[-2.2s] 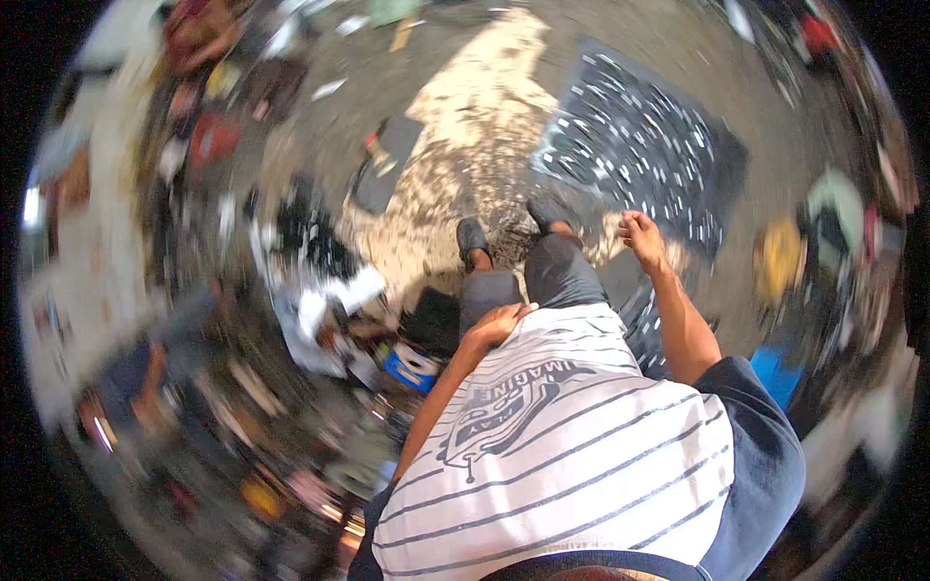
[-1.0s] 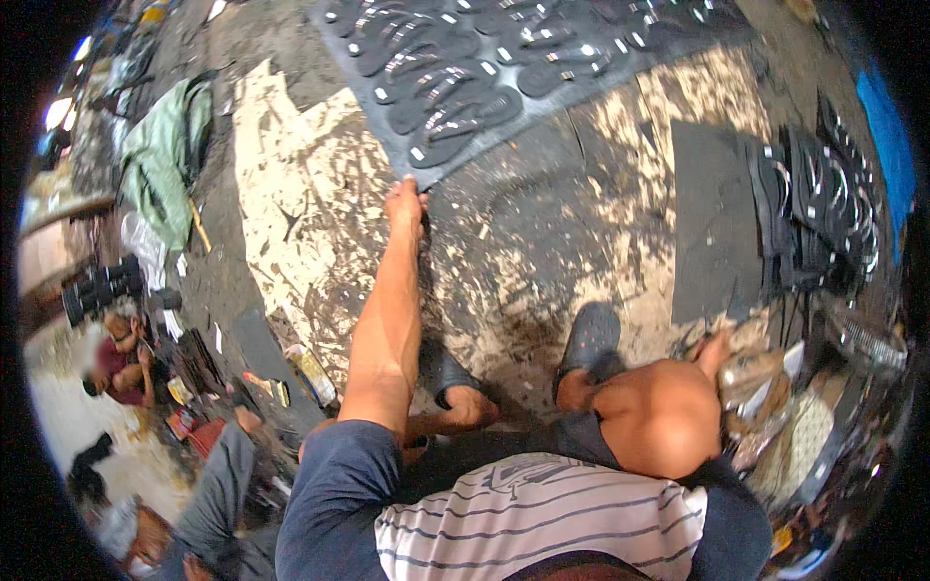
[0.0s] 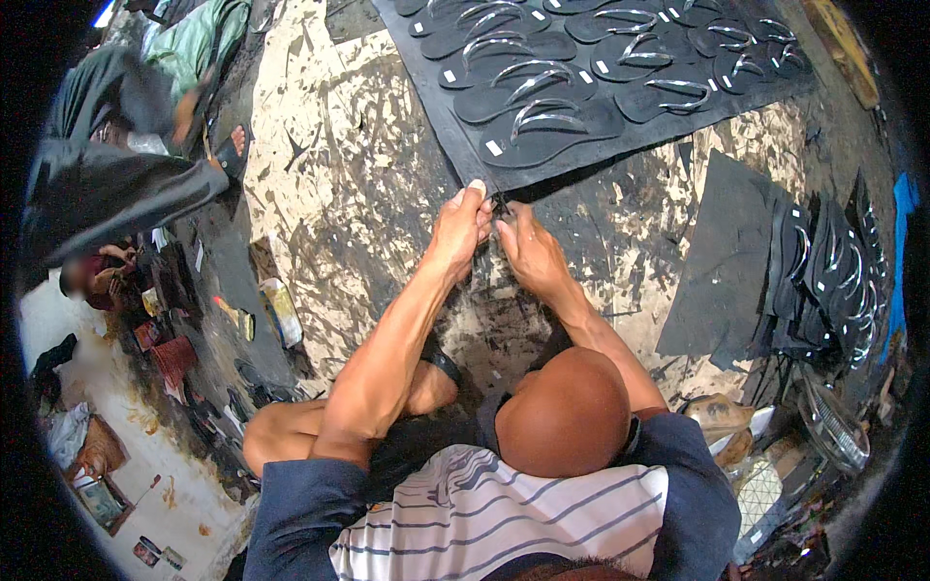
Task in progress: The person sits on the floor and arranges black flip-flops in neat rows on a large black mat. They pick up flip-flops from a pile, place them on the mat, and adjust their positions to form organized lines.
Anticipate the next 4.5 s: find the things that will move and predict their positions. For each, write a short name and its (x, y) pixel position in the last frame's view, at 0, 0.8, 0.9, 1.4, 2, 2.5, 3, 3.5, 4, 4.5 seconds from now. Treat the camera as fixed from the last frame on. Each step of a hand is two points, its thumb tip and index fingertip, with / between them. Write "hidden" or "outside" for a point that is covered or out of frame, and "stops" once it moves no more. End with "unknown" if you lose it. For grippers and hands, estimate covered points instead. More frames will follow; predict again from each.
black rubber sheet with flip-flops: (596, 65) (589, 57) (593, 50) (587, 36) (602, 43) (602, 43) (614, 50) (563, 67) (570, 70) (570, 48)
long knife with wooden handle: (501, 208) hidden hidden hidden (297, 72) (725, 139) (714, 193) (624, 152) (573, 217) hidden
narrow black rubber strip: hidden (441, 152) (421, 151) (305, 250) (235, 382) hidden hidden hidden hidden hidden
left hand: (481, 179)/(486, 206) (458, 224)/(470, 250) (435, 237)/(445, 279) (324, 491)/(323, 474) (129, 446)/(142, 441) (377, 96)/(385, 102) (589, 218)/(584, 225) (442, 236)/(490, 231) (535, 179)/(539, 210) (532, 176)/(530, 215)
right hand: (506, 226)/(517, 214) (462, 118)/(462, 93) (440, 99)/(443, 76) (372, 51)/(388, 46) (316, 100)/(329, 103) (697, 165)/(696, 155) (682, 208)/(688, 200) (595, 181)/(602, 165) (581, 266)/(590, 248) (530, 162)/(536, 138)

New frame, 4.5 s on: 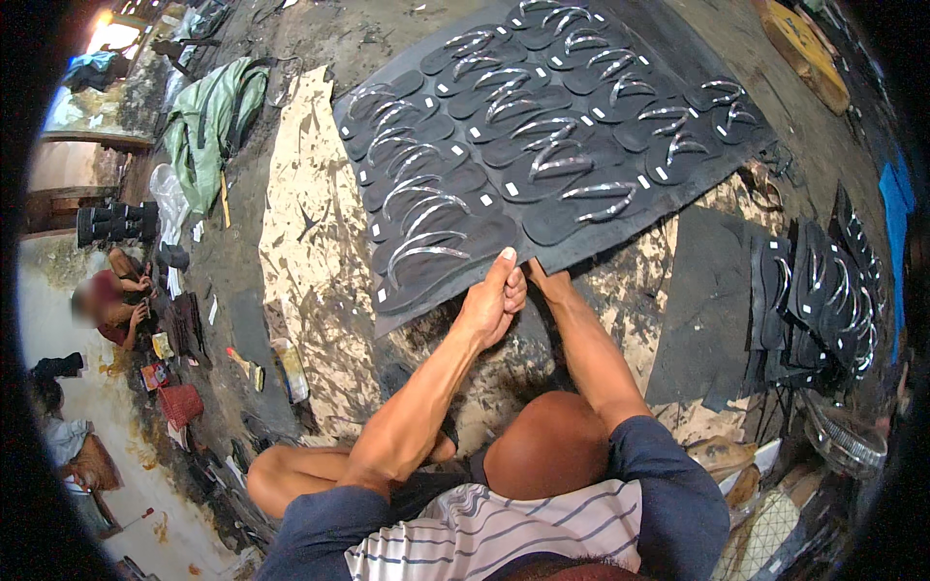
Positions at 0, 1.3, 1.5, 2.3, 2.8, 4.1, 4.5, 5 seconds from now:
black rubber sheet with flip-flops: (538, 131) (488, 69) (607, 122) (607, 122) (601, 112) (554, 138) (553, 137) (547, 142)
long knife with wooden handle: hidden hidden hidden hidden (726, 297) (559, 273) (543, 254) hidden
rubber strip with a row of flip-flops: hidden (362, 256) (350, 290) (788, 299) (810, 327) stops
left hand: (508, 250)/(508, 284) (345, 377)/(377, 403) (316, 411)/(352, 433) (643, 344)/(630, 343) (605, 257)/(599, 267) (528, 238)/(533, 261) (526, 240)/(527, 262) (520, 239)/(522, 265)
right hand: (512, 237)/(517, 214) (406, 96)/(423, 83) (399, 112)/(410, 113) (900, 341)/(897, 351) (705, 312)/(717, 303) (557, 297)/(566, 285) (537, 261)/(541, 267) (526, 209)/(526, 201)

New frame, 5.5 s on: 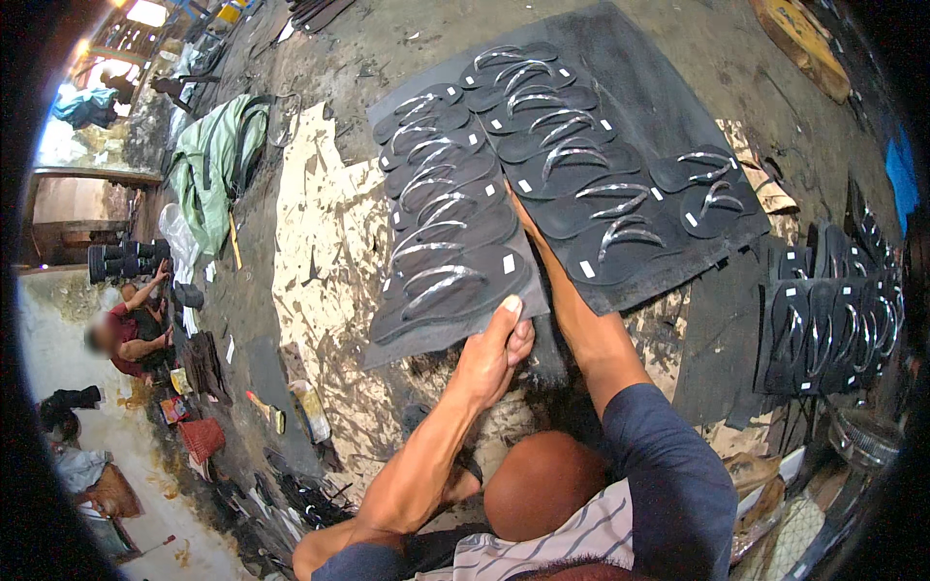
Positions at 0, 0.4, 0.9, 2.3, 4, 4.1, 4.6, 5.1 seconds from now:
black rubber sheet with flip-flops: (567, 167) (589, 157) (584, 144) (653, 114) (583, 199) (582, 198) (570, 194) (572, 188)
rubber strip with a row of flip-flops: (443, 225) (432, 232) (416, 239) (726, 270) (794, 340) stops
left hand: (511, 295)/(517, 329) (482, 336)/(493, 365) (462, 376)/(481, 386) (482, 378)/(463, 384) (567, 298)/(567, 324) (566, 297)/(567, 324) (572, 294)/(568, 322) (571, 290)/(564, 329)
right hand: (513, 195)/(512, 186) (488, 155)/(486, 147) (462, 132)/(457, 126) (887, 296)/(886, 305) (587, 347)/(594, 333) (585, 335)/(591, 323) (581, 290)/(583, 280) (561, 235)/(561, 230)

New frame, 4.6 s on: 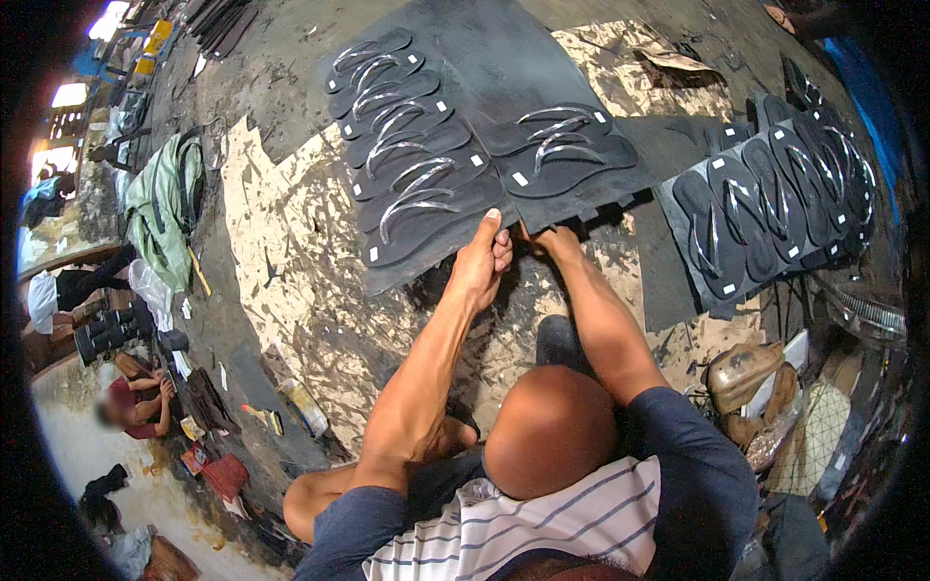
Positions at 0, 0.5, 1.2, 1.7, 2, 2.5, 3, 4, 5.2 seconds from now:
black rubber sheet with flip-flops: (480, 123) (481, 118) (515, 86) (497, 104) (497, 104) (497, 104) (535, 129) (482, 194) (588, 143)
long knife with wooden handle: hidden hidden hidden hidden hidden (808, 153) hidden hidden (481, 125)
rubber strip with a row of flip-flops: hidden (409, 159) (391, 181) (353, 297) (365, 324) (553, 124) (817, 185) stops
left hand: (495, 210)/(500, 238) (486, 202)/(491, 242) (430, 258)/(449, 292) (339, 454)/(367, 486) (346, 452)/(373, 477) (339, 249)/(343, 272) (511, 155)/(501, 160) (494, 214)/(509, 221) (479, 218)/(484, 251)
right hand: (518, 212)/(519, 204) (484, 165)/(485, 162) (423, 88)/(425, 89) (382, 87)/(384, 88) (374, 164)/(383, 149) (811, 82)/(823, 89) (718, 259)/(726, 248) (638, 181)/(654, 161) (489, 156)/(489, 151)

